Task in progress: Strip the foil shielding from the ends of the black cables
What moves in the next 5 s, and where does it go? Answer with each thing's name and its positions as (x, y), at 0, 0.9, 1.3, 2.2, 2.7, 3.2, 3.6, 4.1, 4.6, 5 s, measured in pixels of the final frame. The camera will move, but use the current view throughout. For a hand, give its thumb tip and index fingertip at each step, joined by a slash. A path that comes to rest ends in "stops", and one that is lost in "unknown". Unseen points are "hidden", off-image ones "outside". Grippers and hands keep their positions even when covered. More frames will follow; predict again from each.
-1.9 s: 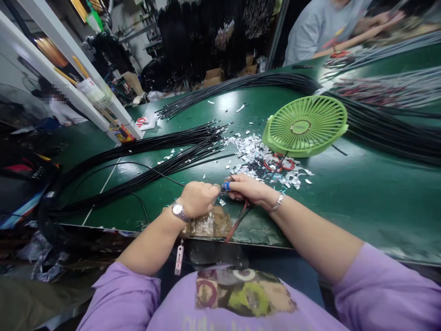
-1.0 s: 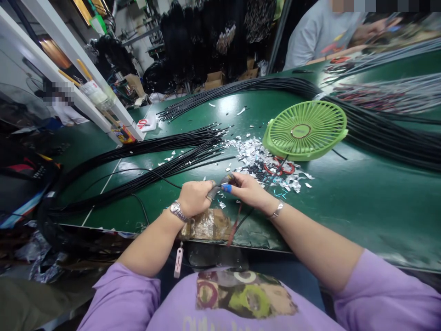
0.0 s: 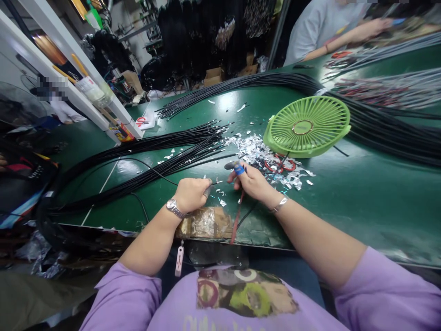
small snips with red strap: (241, 181) (228, 185) (228, 185) (226, 184) (226, 184) (226, 184) (225, 184) (226, 187) (234, 178) (234, 185)
left hand: (206, 189)/(207, 189) (202, 191)/(205, 189) (202, 192)/(206, 190) (210, 187)/(207, 189) (210, 187)/(207, 189) (210, 187)/(208, 188) (210, 187)/(208, 189) (210, 191)/(209, 192) (215, 193)/(206, 200) (216, 198)/(207, 203)
right hand: (228, 167)/(226, 174) (224, 189)/(224, 185) (223, 188)/(224, 185) (224, 188)/(225, 186) (224, 187)/(225, 186) (225, 188)/(224, 185) (224, 190)/(225, 187) (224, 192)/(226, 189) (223, 183)/(217, 180) (219, 193)/(214, 188)

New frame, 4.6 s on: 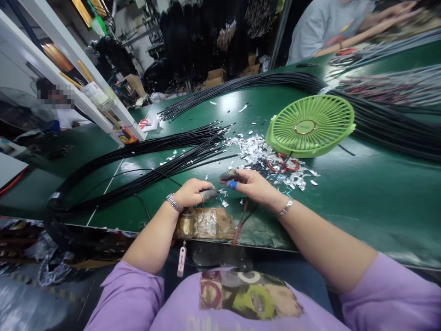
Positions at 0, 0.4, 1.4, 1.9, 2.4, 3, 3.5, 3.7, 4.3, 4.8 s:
single black cable: (156, 171) (156, 172) (155, 174) (154, 167) (156, 168) (155, 172) (156, 173) (156, 172) (155, 175) (139, 179)
small snips with red strap: (236, 178) (236, 185) (236, 183) (241, 180) (241, 179) (236, 181) (238, 176) (235, 180) (233, 194) (238, 188)
left hand: (217, 193)/(209, 200) (218, 198)/(210, 203) (221, 188)/(212, 198) (216, 195)/(212, 198) (218, 195)/(214, 197) (214, 183)/(211, 186) (219, 185)/(214, 193) (217, 184)/(211, 194) (221, 207)/(212, 211) (193, 211)/(195, 211)
right hand: (225, 183)/(220, 181) (221, 193)/(216, 188) (221, 190)/(225, 191) (223, 183)/(229, 189) (221, 179)/(231, 187) (220, 186)/(226, 185) (227, 178)/(229, 180) (222, 185)/(220, 178) (226, 208)/(229, 206) (224, 197)/(228, 199)

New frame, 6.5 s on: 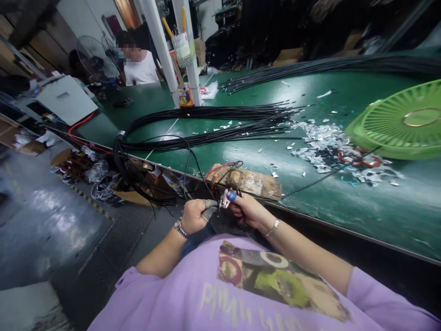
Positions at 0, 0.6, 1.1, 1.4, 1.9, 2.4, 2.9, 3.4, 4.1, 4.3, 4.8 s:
single black cable: (189, 147) (190, 149) (191, 150) (191, 149) (192, 151) (191, 149) (192, 149) (191, 150) (206, 136) (212, 131) (212, 120)
small snips with red strap: (240, 207) (238, 208) (236, 209) (237, 221) (239, 217) (238, 207) (236, 208) (243, 212) (291, 153) (295, 143) (284, 147)
left hand: (215, 209)/(217, 205) (218, 210)/(220, 209) (219, 214)/(220, 217) (214, 215)/(214, 221) (224, 223)/(221, 225) (216, 208)/(217, 206) (217, 210)/(217, 210) (214, 215)/(218, 211) (252, 161)/(254, 161) (270, 141)/(263, 148) (268, 136)/(261, 143)
right hand: (225, 192)/(230, 203) (229, 186)/(230, 202) (232, 188)/(224, 204) (226, 223)/(229, 222) (227, 221)/(233, 226) (228, 188)/(228, 203) (228, 187)/(229, 202) (233, 194)/(231, 209) (266, 153)/(271, 158) (271, 145)/(276, 149) (276, 148)/(269, 151)

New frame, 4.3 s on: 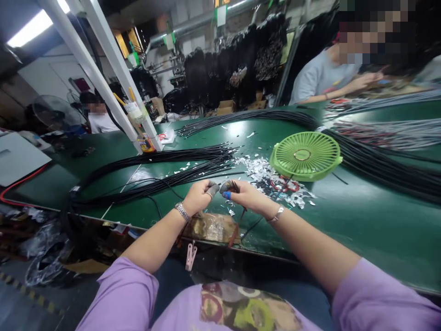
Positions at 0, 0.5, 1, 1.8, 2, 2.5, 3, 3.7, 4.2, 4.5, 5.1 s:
single black cable: (167, 185) (168, 173) stops
small snips with red strap: (236, 188) (233, 188) (234, 195) (231, 190) (230, 190) (233, 190) (230, 191) (230, 193) (234, 191) (235, 189) (234, 199)
left hand: (219, 186)/(215, 193) (218, 182)/(215, 187) (214, 189)/(216, 190) (225, 184)/(216, 191) (223, 183)/(216, 191) (215, 183)/(211, 188) (214, 193)/(214, 197) (218, 193)/(214, 199) (227, 191)/(219, 198) (223, 186)/(218, 193) (226, 202)/(219, 206)
right hand: (218, 193)/(225, 194) (226, 191)/(223, 193) (223, 189)/(226, 199) (223, 192)/(226, 200) (223, 192)/(227, 201) (227, 192)/(227, 195) (227, 191)/(232, 193) (225, 192)/(230, 195) (225, 195)/(232, 197) (224, 192)/(229, 190) (231, 198)/(223, 199)

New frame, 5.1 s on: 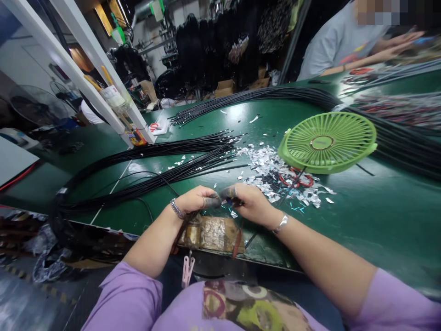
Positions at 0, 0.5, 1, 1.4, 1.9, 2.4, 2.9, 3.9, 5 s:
small snips with red strap: (235, 200) (239, 188) (228, 208) (229, 187) (226, 188) (229, 186) (240, 186) (242, 185) (243, 184)
left hand: (225, 206)/(218, 209) (219, 196)/(217, 200) (208, 173)/(206, 183) (219, 180)/(208, 185) (221, 185)/(212, 191) (220, 184)/(213, 191) (224, 192)/(219, 197) (224, 186)/(217, 194) (224, 187)/(216, 194)
right hand: (232, 199)/(223, 200) (228, 194)/(223, 186) (229, 204)/(219, 204) (229, 191)/(227, 190) (229, 191)/(226, 192) (230, 189)/(229, 192) (226, 187)/(232, 193) (226, 188)/(226, 186) (227, 190)/(231, 188)

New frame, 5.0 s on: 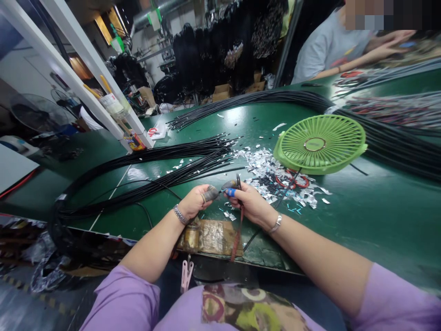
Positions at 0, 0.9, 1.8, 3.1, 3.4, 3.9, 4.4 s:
small snips with red strap: (240, 187) (239, 187) (238, 186) (229, 191) stops
right hand: (224, 193)/(228, 190) (224, 190)/(227, 194) (222, 189)/(225, 196) (224, 195)/(229, 200) stops

